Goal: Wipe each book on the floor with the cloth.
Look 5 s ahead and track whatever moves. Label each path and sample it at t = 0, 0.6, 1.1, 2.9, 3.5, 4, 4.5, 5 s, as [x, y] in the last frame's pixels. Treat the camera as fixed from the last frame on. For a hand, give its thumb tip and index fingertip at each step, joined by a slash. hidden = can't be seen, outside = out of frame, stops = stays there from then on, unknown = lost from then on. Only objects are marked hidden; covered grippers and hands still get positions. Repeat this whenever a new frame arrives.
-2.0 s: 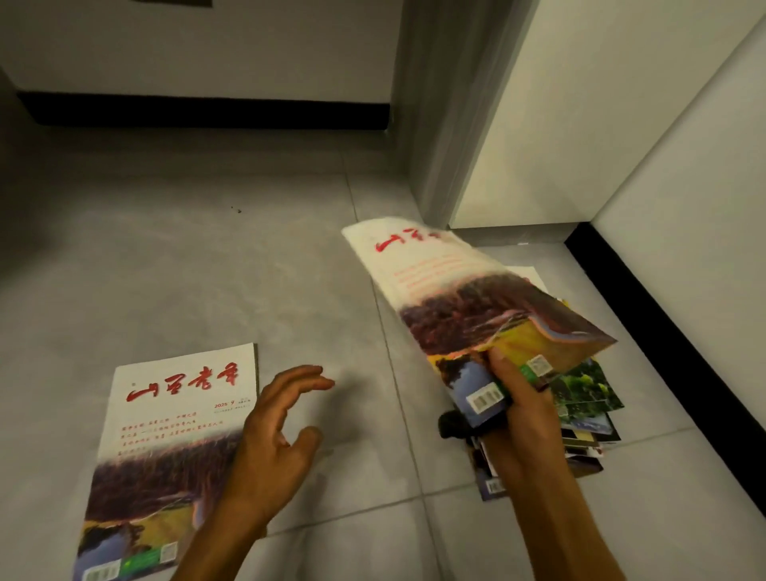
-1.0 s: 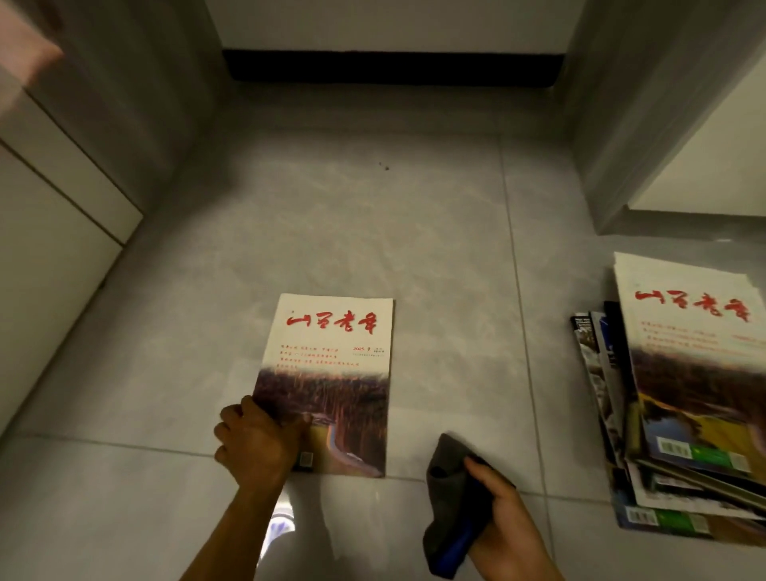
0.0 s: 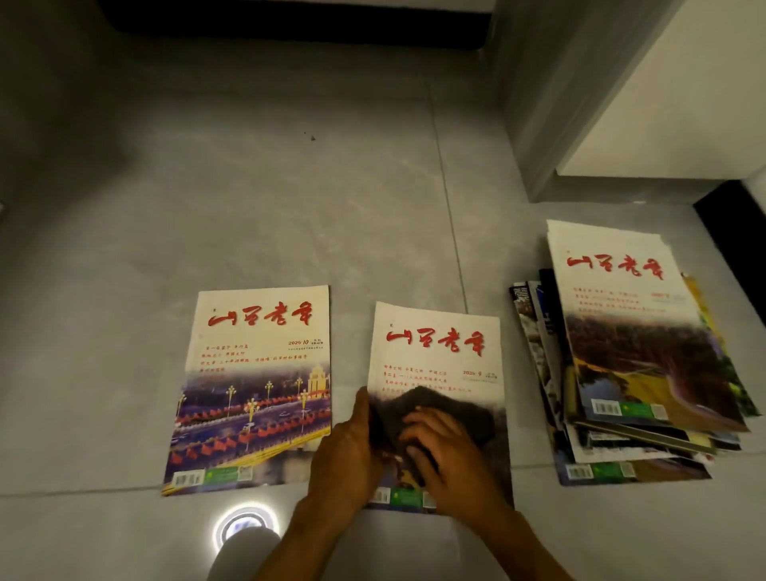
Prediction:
dark grey cloth: [433, 414] [450, 381] [438, 392] hidden hidden [425, 348] [405, 326] [412, 463]
magazine with autumn forest cover: [438, 405] [436, 400] [438, 404] [447, 387] [444, 392] [448, 395] [443, 394] [441, 399]
left hand: [390, 422]/[384, 413] [396, 421]/[358, 386] [402, 441]/[363, 382] [408, 438]/[385, 381] [404, 449]/[371, 379] [410, 419]/[362, 378] [401, 442]/[352, 359] [377, 413]/[374, 374]
right hand: [404, 440]/[396, 434] [457, 369]/[479, 371] [442, 379]/[454, 350] unknown

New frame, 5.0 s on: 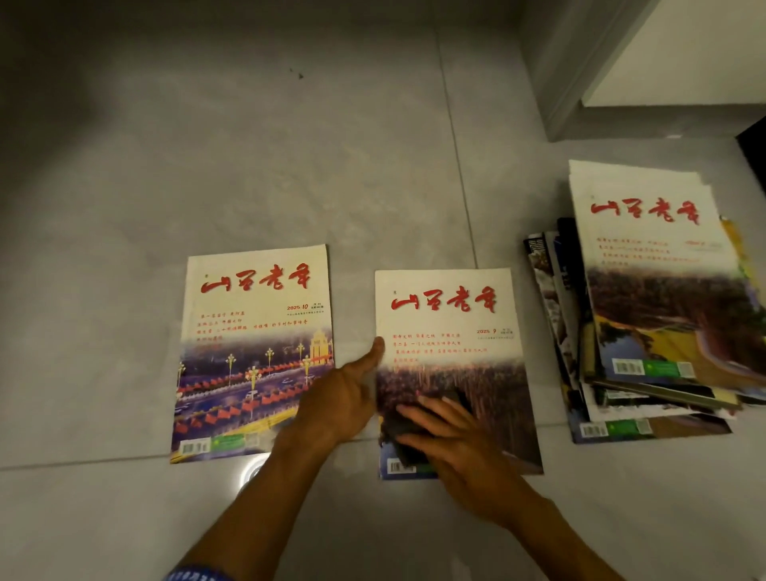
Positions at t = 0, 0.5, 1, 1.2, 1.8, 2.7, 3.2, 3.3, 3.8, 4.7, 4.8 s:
dark grey cloth: [421, 426] [428, 394] [485, 436] [483, 370] [501, 423] [498, 274] [542, 275] [582, 260] [523, 285] [461, 363] [418, 359]
magazine with autumn forest cover: [452, 369] [450, 368] [449, 366] [453, 368] [461, 377] [476, 382] [464, 405] [465, 389] [487, 307] [448, 370] [445, 367]
left hand: [384, 378]/[379, 338] [402, 398]/[380, 334] [401, 373]/[380, 345] [405, 373]/[377, 348] [432, 410]/[400, 387] [435, 371]/[443, 370] [402, 366]/[394, 365] [390, 354]/[378, 345] [497, 406]/[479, 326] [395, 393]/[400, 372] [390, 391]/[392, 364]
right hand: [423, 450]/[395, 430] [441, 405]/[411, 387] [485, 457]/[458, 427] [486, 381]/[462, 365] [472, 456]/[485, 424] [512, 303]/[493, 261] [549, 296]/[537, 262] [594, 276]/[585, 250] [469, 326]/[480, 263] [409, 390]/[412, 362] [398, 404]/[384, 365]

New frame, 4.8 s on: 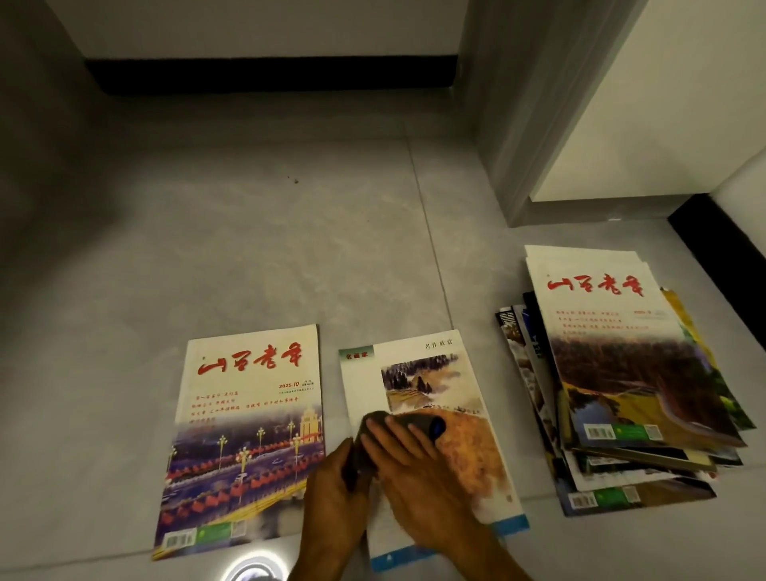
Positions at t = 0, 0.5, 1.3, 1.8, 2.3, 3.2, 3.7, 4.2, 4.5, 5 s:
dark grey cloth: [400, 434] [376, 389] [377, 385] [410, 478] [385, 561] [528, 366] [541, 329] [457, 330] [543, 317] [434, 313]
magazine with autumn forest cover: [425, 441] [418, 433] [415, 434] [417, 436] [421, 437] [435, 453] [408, 393] [402, 426] [416, 379] [423, 382]
left hand: [374, 468]/[374, 439] [385, 465]/[364, 432] [377, 463]/[370, 438] [370, 463]/[359, 423] [372, 471]/[352, 428] [372, 406]/[326, 355] [370, 382]/[357, 372] [364, 380]/[347, 382] [370, 398]/[350, 369] [406, 348]/[388, 334]
right hand: [382, 482]/[367, 441] [380, 401]/[371, 367] [371, 419]/[360, 379] [396, 514]/[380, 470] [381, 569]/[349, 566] [460, 419]/[470, 350] [493, 335]/[515, 290] [445, 346]/[442, 293] [501, 322]/[507, 298] [416, 328]/[404, 283]

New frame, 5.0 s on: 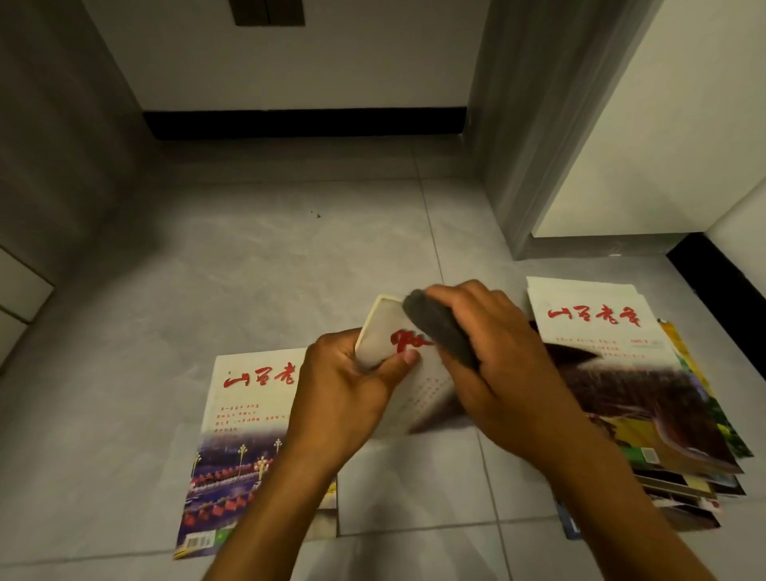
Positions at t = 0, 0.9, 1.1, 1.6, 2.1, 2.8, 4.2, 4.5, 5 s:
dark grey cloth: [440, 328] [542, 347] [496, 331] [502, 403] [562, 463] [450, 489] [467, 379] [374, 394] [390, 532]
magazine with autumn forest cover: [429, 374] [415, 385] [406, 383] [407, 386] [605, 344] [632, 372] stops
magazine with purple night street cover: [251, 446] [251, 446] [251, 446] [251, 446] [251, 446] [281, 446] [429, 458] [429, 455] [437, 501]
left hand: [417, 356]/[402, 346] [331, 394]/[331, 366] [384, 378]/[386, 360] [381, 358]/[381, 335] [334, 391]/[332, 374] [240, 472]/[223, 476] [385, 487]/[364, 464] [387, 486]/[364, 470] [372, 518]/[371, 452]
right hand: [426, 340]/[416, 303] [517, 345]/[512, 328] [465, 339]/[462, 324] [477, 400]/[480, 411] [604, 414]/[583, 434] [455, 455]/[432, 457] [459, 404]/[472, 371] [385, 409]/[374, 370] outside/[369, 541]

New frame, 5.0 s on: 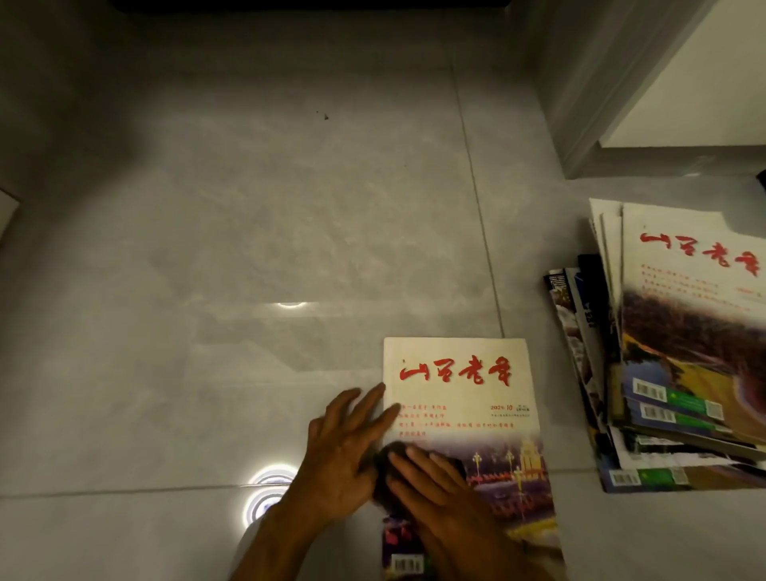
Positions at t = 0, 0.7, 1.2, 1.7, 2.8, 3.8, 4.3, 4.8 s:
dark grey cloth: [409, 474] [450, 498] [503, 484] [447, 417] [420, 371] [604, 341] [529, 410] [532, 360]
magazine with purple night street cover: [467, 455] [469, 445] [472, 465] [487, 483] hidden hidden [561, 413] [454, 436]
left hand: [391, 463]/[390, 397] [392, 430]/[390, 391] [407, 439]/[378, 391] [442, 534]/[434, 457] [427, 383]/[429, 394] [337, 318]/[333, 300] [390, 382]/[397, 365] [391, 423]/[388, 428]
right hand: [416, 538]/[387, 484] [469, 521]/[434, 474] [497, 517]/[487, 473] [435, 512]/[441, 434] [445, 400]/[412, 348] [622, 321]/[621, 300] [496, 372]/[487, 323] [506, 372]/[536, 343]

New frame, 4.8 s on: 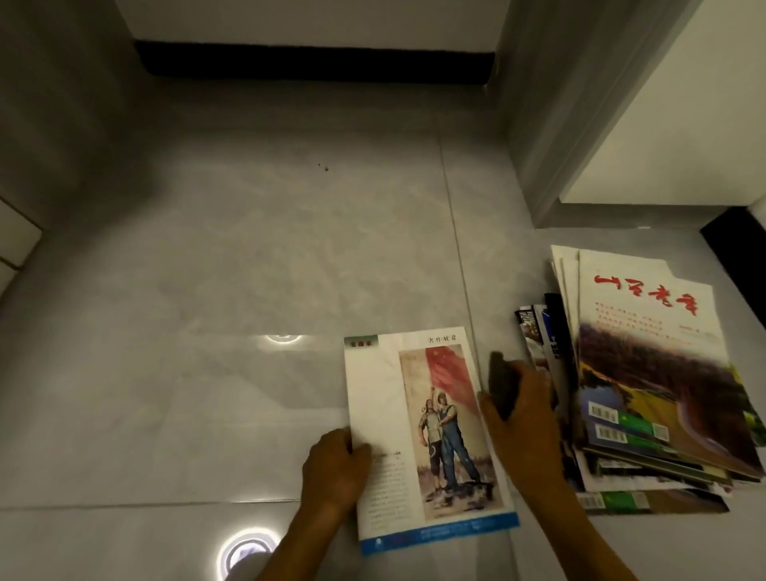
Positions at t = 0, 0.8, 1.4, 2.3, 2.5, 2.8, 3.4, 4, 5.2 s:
dark grey cloth: [503, 383] [387, 350] [476, 418] [420, 389] [475, 329] [526, 366] [418, 336] [548, 298] [594, 330]
magazine with purple night street cover: [424, 436] [418, 429] [419, 420] [416, 437] [452, 403] [418, 434] [414, 390] [441, 391] [437, 370]
left hand: [375, 441]/[371, 446] [375, 438]/[362, 443] [362, 435]/[357, 452] [398, 424]/[409, 405] [422, 404]/[429, 380] [362, 398]/[366, 371] [382, 376]/[374, 367] [402, 414]/[403, 384] [356, 381]/[361, 362]
right hand: [480, 394]/[506, 368] [382, 377]/[368, 346] [453, 434]/[466, 397] [407, 390]/[415, 363] [441, 363]/[452, 331] [489, 418]/[471, 367] [411, 352]/[406, 289] [515, 316]/[518, 295] [556, 331]/[553, 296]

